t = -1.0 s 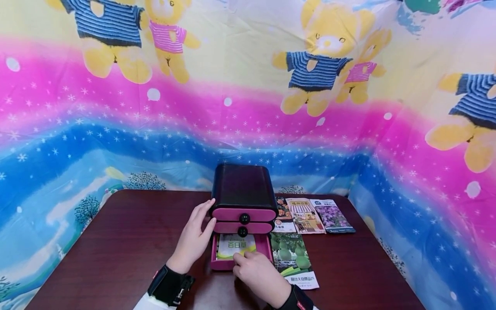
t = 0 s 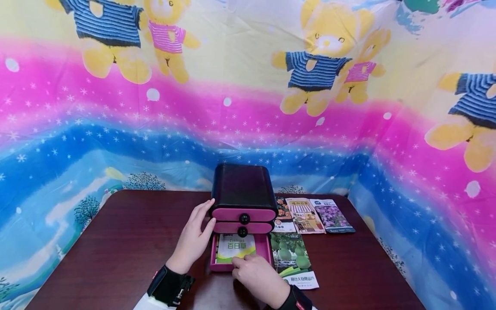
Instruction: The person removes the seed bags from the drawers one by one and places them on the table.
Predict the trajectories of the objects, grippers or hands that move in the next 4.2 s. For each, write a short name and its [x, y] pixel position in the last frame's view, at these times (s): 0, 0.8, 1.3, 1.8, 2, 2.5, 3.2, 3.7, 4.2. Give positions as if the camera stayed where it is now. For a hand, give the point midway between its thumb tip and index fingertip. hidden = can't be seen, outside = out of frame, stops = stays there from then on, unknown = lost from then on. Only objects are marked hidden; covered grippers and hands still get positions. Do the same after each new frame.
light green zinnia seed packet: [236, 246] [236, 246] [236, 247] [235, 247] [235, 246] [234, 245] [249, 232] [282, 212] [316, 221]
right hand: [238, 278] [255, 248] [253, 253] [250, 255] [251, 250] [253, 249] [270, 226] [306, 209] [341, 218]

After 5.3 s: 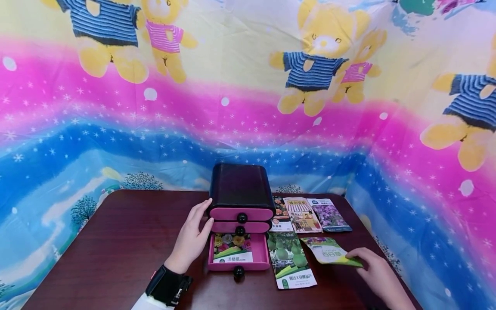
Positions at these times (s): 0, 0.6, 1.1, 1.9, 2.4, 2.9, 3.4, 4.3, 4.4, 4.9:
multicolored flower seed packet with white label: [233, 248] [233, 248] [233, 248] [233, 248] [233, 248] [233, 248] [229, 248] [233, 246] [235, 246] [244, 246]
right hand: [352, 264] [345, 276] [337, 282] [279, 251] [249, 251] [244, 256] [244, 259] [253, 252] [255, 252] [263, 247]

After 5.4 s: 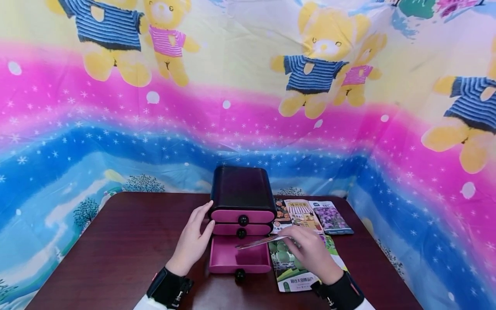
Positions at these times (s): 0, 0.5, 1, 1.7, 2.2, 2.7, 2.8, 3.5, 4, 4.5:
multicolored flower seed packet with white label: [262, 242] [295, 237] [335, 240] [359, 244] [360, 253] [359, 261] stops
right hand: [280, 239] [317, 236] [360, 242] [384, 252] [385, 267] [383, 280] [383, 282] [339, 260] [260, 256] [228, 283]

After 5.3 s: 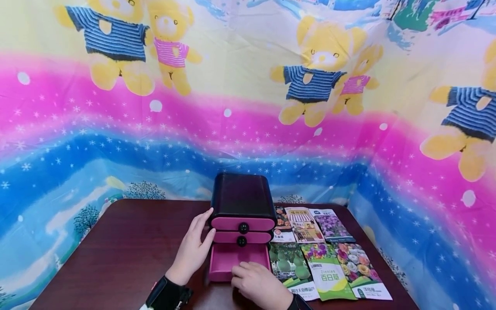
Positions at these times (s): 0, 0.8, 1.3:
right hand: [234, 289] [237, 270] unknown

